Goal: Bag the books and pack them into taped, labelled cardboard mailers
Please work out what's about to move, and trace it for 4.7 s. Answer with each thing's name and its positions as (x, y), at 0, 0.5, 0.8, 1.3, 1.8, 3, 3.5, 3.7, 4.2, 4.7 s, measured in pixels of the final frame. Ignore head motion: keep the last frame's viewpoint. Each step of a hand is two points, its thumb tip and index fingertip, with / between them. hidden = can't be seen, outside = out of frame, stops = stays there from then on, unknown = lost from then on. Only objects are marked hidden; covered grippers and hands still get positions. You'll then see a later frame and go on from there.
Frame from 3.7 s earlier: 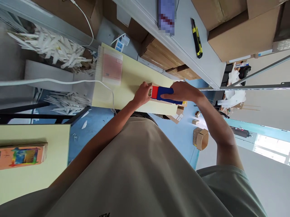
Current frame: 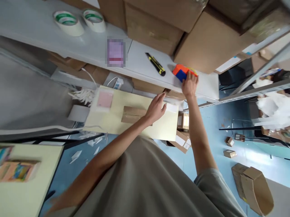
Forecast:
brown cardboard mailer box: (135, 115) (139, 116) (139, 117) (142, 108) (141, 115) (146, 114) stops
pink book in translucent bag: (105, 99) (105, 99) (105, 99) (105, 99) (105, 99) (105, 99) (105, 99) (106, 101) (106, 100) (120, 100)
left hand: (164, 104)/(166, 93) (131, 118)/(128, 115) (132, 117)/(128, 118) (125, 119)/(126, 115) (126, 124)/(129, 121) (127, 120)/(123, 113) (102, 111)/(99, 109) (102, 107)/(100, 104) (102, 108)/(104, 105) (109, 104)/(113, 105)
right hand: (185, 79)/(188, 71) (148, 119)/(154, 116) unknown

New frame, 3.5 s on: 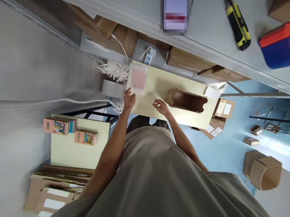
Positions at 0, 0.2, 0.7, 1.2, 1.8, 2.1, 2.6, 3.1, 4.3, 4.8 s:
brown cardboard mailer box: (188, 101) (188, 101) (188, 101) (188, 101) (188, 101) (188, 101) (188, 101) (183, 99) (178, 101) (177, 100)
pink book in translucent bag: (139, 79) (139, 78) (139, 77) (170, 85) (199, 98) (192, 102) (184, 101) (184, 101) hidden hidden
left hand: (136, 91)/(132, 87) (135, 85)/(132, 81) (135, 86)/(136, 82) (156, 89)/(156, 89) (189, 93)/(192, 89) (187, 98)/(191, 96) (165, 94)/(167, 89) (175, 106)/(174, 95) (171, 97)/(170, 98) (172, 97)/(170, 98)
right hand: (152, 104)/(153, 100) (144, 88)/(146, 86) (143, 83)/(145, 80) (172, 94)/(174, 91) (207, 97)/(205, 92) (196, 99)/(194, 97) (206, 103)/(202, 101) (188, 109)/(192, 100) (194, 105)/(192, 106) (195, 107)/(193, 107)

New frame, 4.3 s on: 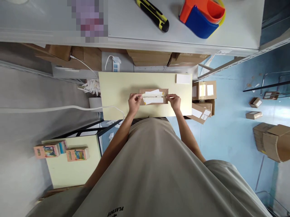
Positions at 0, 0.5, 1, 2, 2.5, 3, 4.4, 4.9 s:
blue and orange tape dispenser: (203, 16) (203, 16) (199, 17) (163, 81) (146, 107) (147, 109) (142, 98) (141, 99)
brown cardboard mailer box: (154, 97) (153, 96) (152, 93) (152, 93) (154, 95) (155, 92) hidden (166, 94)
left hand: (141, 95)/(141, 96) (142, 95)/(141, 96) (187, 45)/(189, 37) (159, 101)/(161, 98) (127, 99)/(135, 100) (131, 101)/(135, 102) unknown
right hand: (166, 96)/(166, 97) (167, 96)/(167, 98) (198, 30)/(207, 11) (161, 91)/(161, 86) (143, 116)/(149, 107) (143, 115)/(152, 109) (137, 101)/(151, 102) (137, 102)/(149, 102)

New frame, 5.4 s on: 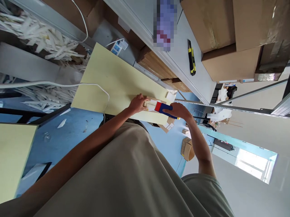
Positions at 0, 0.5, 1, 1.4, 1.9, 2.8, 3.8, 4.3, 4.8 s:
blue and orange tape dispenser: (165, 109) (163, 109) (161, 109) (176, 116) (169, 115) (175, 112) (203, 83) stops
left hand: (146, 108)/(148, 101) (143, 108)/(146, 101) (144, 103)/(141, 103) (143, 102)/(141, 103) (144, 103)/(142, 104) (151, 104)/(151, 99) (145, 106)/(143, 105) (147, 109)/(144, 109) (146, 106)/(144, 107)
right hand: (161, 110)/(169, 113) (160, 111)/(165, 110) (159, 111)/(159, 106) (172, 117)/(175, 118) (169, 116)/(170, 115) (176, 114)/(176, 116) (165, 113)/(165, 109) (164, 114)/(161, 111) (164, 113)/(161, 113)

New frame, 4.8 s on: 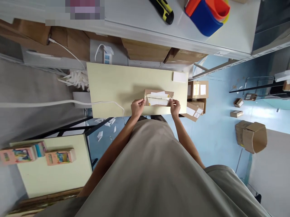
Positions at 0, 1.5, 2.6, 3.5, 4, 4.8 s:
brown cardboard mailer box: (159, 98) (153, 91) stops
white shipping label: (179, 77) (177, 77) (184, 76) (202, 86) (183, 93) (126, 113)
left hand: (146, 98)/(145, 99) (171, 80)/(170, 77) (181, 81)/(182, 78) (183, 84)/(184, 77) (175, 98)/(171, 98) (128, 125)/(130, 123)
right hand: (172, 99)/(170, 100) (183, 80)/(182, 80) (182, 73)/(181, 75) (206, 85)/(201, 88) (191, 87)/(187, 91) (129, 98)/(135, 97)

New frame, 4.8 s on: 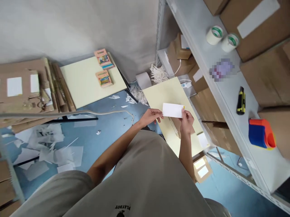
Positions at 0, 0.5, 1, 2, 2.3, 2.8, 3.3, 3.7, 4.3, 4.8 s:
white shipping label: (173, 110) (132, 80) (147, 83) (210, 139) (214, 146) (212, 144) (211, 141) (211, 139) stops
left hand: (166, 115)/(162, 116) (130, 87)/(131, 91) (150, 87)/(152, 90) (209, 145)/(204, 143) (214, 152)/(208, 150) (215, 154)/(207, 145) (212, 151)/(206, 142) (212, 150)/(205, 144) (215, 151)/(206, 146) (216, 149)/(207, 146)
right hand: (183, 108)/(181, 112) (144, 80)/(147, 81) (150, 85)/(149, 85) (211, 147)/(209, 142) (217, 155)/(212, 150) (216, 153)/(206, 146) (209, 150)/(204, 144) (204, 148)/(205, 142) (205, 150)/(206, 142) (203, 147)/(208, 141)

